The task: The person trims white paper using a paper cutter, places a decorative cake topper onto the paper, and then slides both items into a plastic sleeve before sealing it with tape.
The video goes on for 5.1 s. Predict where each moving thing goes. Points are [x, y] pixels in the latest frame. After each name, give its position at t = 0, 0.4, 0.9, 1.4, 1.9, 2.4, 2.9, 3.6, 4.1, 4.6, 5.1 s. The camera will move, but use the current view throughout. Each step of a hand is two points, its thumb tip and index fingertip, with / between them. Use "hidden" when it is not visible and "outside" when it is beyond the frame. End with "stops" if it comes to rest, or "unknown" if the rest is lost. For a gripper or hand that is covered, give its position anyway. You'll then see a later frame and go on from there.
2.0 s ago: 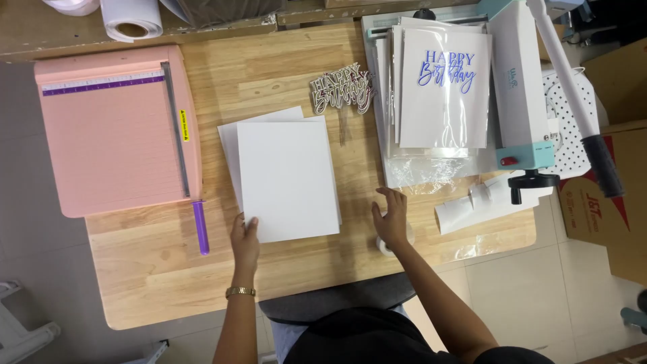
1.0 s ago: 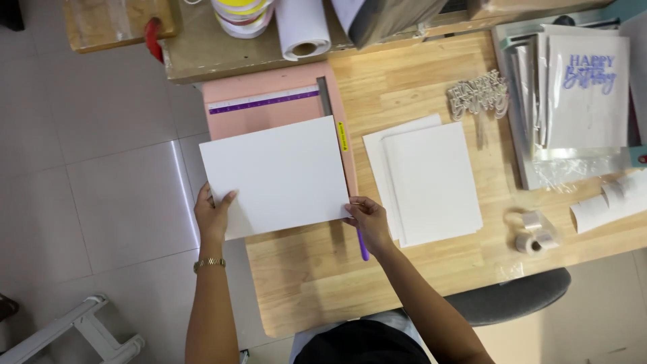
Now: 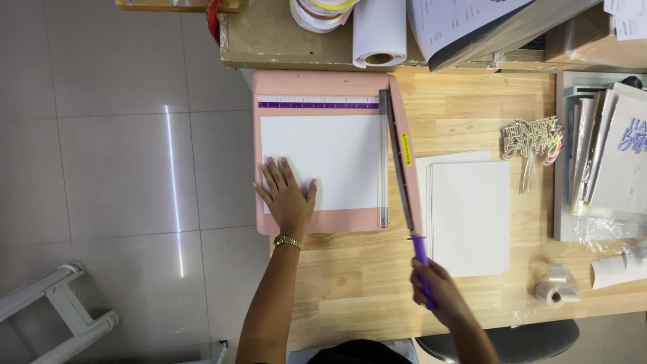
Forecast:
white paper sheet: [323, 164] [328, 164] [332, 156] [333, 155] [336, 155] [337, 153] [334, 153] [334, 152] [334, 152] stops
pink cutter blade arm with purple handle: [411, 187] [435, 183] [436, 184] [435, 184] [436, 184] [438, 183] [437, 183] [437, 183] [437, 183] [429, 183] [405, 183]
left hand: [314, 178]/[281, 158] [318, 179]/[285, 158] [323, 172]/[290, 152] [323, 172]/[290, 151] [325, 170]/[289, 149] [298, 155]/[286, 125] [296, 154]/[283, 126] [298, 154]/[281, 125] [297, 154]/[281, 125] [300, 155]/[281, 124] [303, 158]/[281, 125]
right hand: [413, 264]/[414, 270] [468, 258]/[447, 256] [468, 258]/[447, 258] [468, 262]/[449, 260] [470, 263]/[451, 261] [470, 262]/[450, 260] [470, 260]/[451, 258] [471, 259]/[452, 257] [471, 260]/[450, 257] [446, 268]/[433, 250] [402, 263]/[401, 269]

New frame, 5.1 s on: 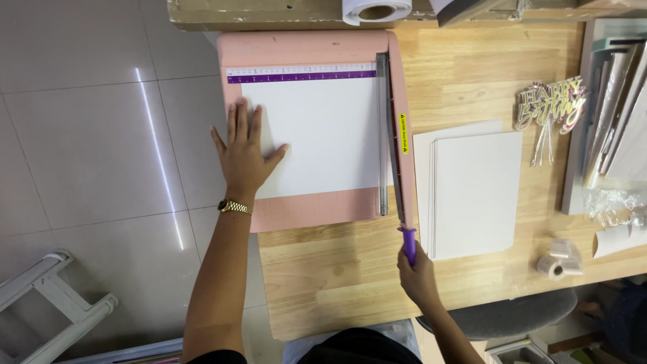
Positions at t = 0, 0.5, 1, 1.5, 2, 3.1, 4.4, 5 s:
white paper sheet: [318, 136] [309, 141] [273, 191] [479, 249] [489, 240] [495, 243] stops
clear plastic sleeve: hidden hidden hidden hidden hidden [642, 199] outside outside
left hand: [288, 144]/[258, 106] [278, 147]/[219, 114] [246, 239]/[226, 228] [458, 296]/[448, 299] [489, 292]/[485, 297] [493, 294]/[490, 292] outside outside
right hand: [402, 254]/[401, 260] [384, 247]/[390, 240] [420, 256]/[426, 236] [546, 262]/[554, 252] [617, 202]/[641, 190] [641, 201]/[643, 198] outside outside

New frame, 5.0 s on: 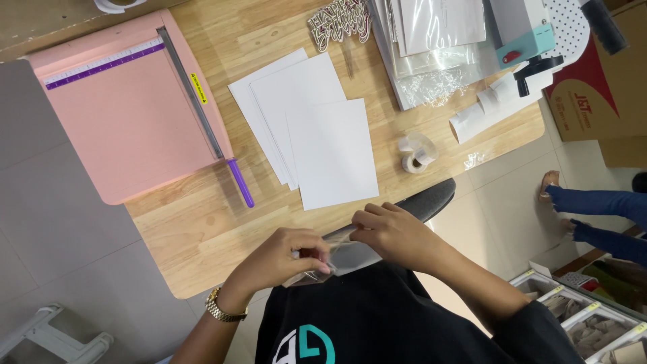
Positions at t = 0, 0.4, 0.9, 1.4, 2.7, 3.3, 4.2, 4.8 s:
white paper sheet: [332, 154] [332, 154] [332, 155] [341, 155] [397, 262] [455, 249] [339, 138] [321, 127]
clear plastic sleeve: [332, 258] [319, 248] [299, 244] [294, 182] [330, 185] [344, 169] [267, 122] [267, 122]
left hand: [332, 272]/[330, 262] [294, 251]/[303, 250] [270, 283]/[262, 259] [231, 189]/[232, 149] [320, 226]/[345, 207] [304, 203]/[304, 202] [320, 214]/[319, 194] [322, 217]/[321, 197]
right hand: [364, 233]/[356, 239] [379, 217]/[361, 226] [335, 129]/[341, 98] [365, 119]/[365, 107] [428, 322]/[437, 307] [479, 314]/[491, 293] [360, 94]/[350, 83] [368, 62]/[365, 62]

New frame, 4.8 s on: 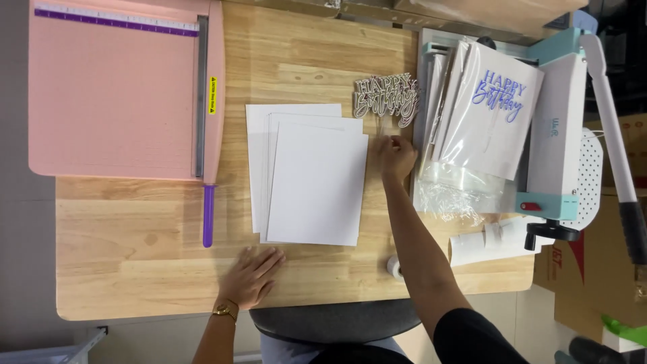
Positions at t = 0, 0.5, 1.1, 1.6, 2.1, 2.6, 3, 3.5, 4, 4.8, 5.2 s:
gold Happy Birthday cake topper: hidden [388, 96] [326, 166] [325, 165] [325, 167] stops
tape roll with loose backing: [395, 267] [395, 267] [395, 267] [395, 267] [395, 267] [395, 267] [404, 259] [417, 265] [423, 260] [401, 261] [401, 261]
small piece of tape: hidden hidden hidden hidden hidden hidden hidden [441, 257] [459, 260] [322, 212] [327, 204]
left hand: [276, 281]/[285, 258] [276, 279]/[283, 256] [297, 205]/[306, 184] [300, 202]/[307, 175] [299, 203]/[306, 177] [304, 201]/[314, 183] [400, 242]/[405, 236] [439, 262]/[447, 251] [442, 266]/[446, 236] [321, 213]/[329, 184] [321, 221]/[323, 185]
right hand: [391, 140]/[388, 138] [399, 139]/[398, 139] [322, 207]/[328, 206] [316, 205]/[323, 206] [315, 209]/[323, 208] [433, 260]/[444, 256] [417, 244]/[428, 234] [438, 264]/[446, 254] [458, 261]/[463, 262] [325, 215]/[328, 213] [329, 204]/[330, 204]

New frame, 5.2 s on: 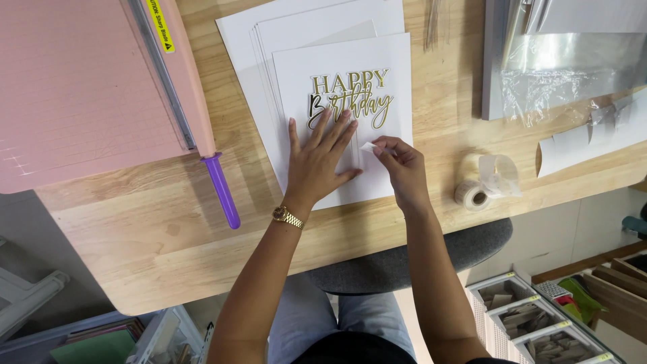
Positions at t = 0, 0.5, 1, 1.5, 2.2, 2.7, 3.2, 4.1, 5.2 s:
white paper sheet: [345, 121] [345, 121] [345, 121] [345, 121] [345, 121] [345, 121] [349, 125] [527, 162] [504, 215]
clear plastic sleeve: [318, 35] [318, 35] [318, 35] [318, 35] [318, 35] [318, 35] [318, 35] [334, 121] [323, 158]
gold Happy Birthday cake topper: [350, 98] [350, 98] [350, 98] [350, 98] [350, 98] [350, 98] [350, 98] [576, 143] [565, 200]
small piece of tape: [368, 147] [356, 151] [356, 149] [353, 150] [353, 150] [348, 151] [356, 158] [566, 231] [519, 281]
left hand: [364, 170]/[359, 122] [364, 174]/[357, 124] [364, 174]/[358, 124] [362, 173]/[358, 124] [363, 173]/[357, 125] [362, 175]/[357, 123] [322, 202]/[301, 170] [325, 221]/[333, 212] [393, 264]/[377, 262]
right hand: [371, 147]/[372, 145] [364, 151]/[363, 146] [362, 150]/[361, 145] [358, 151]/[376, 129] [366, 153]/[385, 137] [351, 149]/[380, 130] [389, 170]/[418, 168] [526, 237]/[535, 215] outside

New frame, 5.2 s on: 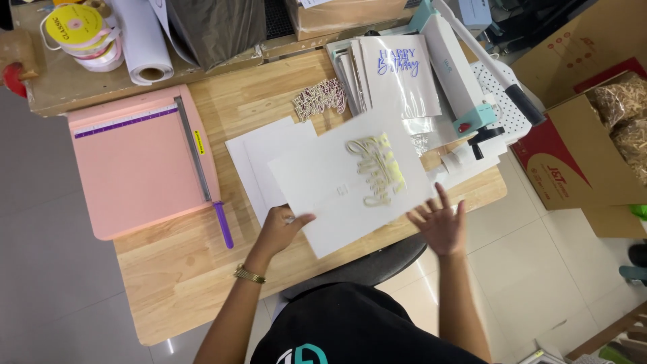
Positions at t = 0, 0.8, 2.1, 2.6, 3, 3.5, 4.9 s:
white paper sheet: [351, 182] [350, 200] [354, 253] [342, 261] [355, 248] [368, 236] [364, 233]
clear plastic sleeve: [275, 187] [281, 163] [291, 171] [293, 178] [291, 175] [291, 183] [288, 181]
gold Happy Birthday cake topper: [374, 170] [373, 212] [376, 256] [363, 261] [373, 250] [382, 240] [379, 239]
small piece of tape: [342, 190] [340, 196] [340, 245] [329, 254] [339, 238] [350, 225] [350, 223]
left hand: [309, 221]/[304, 227] [293, 164]/[294, 186] [308, 212]/[305, 218] [293, 223]/[299, 211] [303, 224]/[305, 216] [293, 233]/[294, 224] [297, 234]/[295, 225]
right hand: [464, 201]/[437, 184] [389, 232]/[388, 216] [399, 269]/[397, 258] [386, 272]/[386, 262] [393, 262]/[393, 250] [400, 254]/[413, 243] [400, 254]/[413, 245]

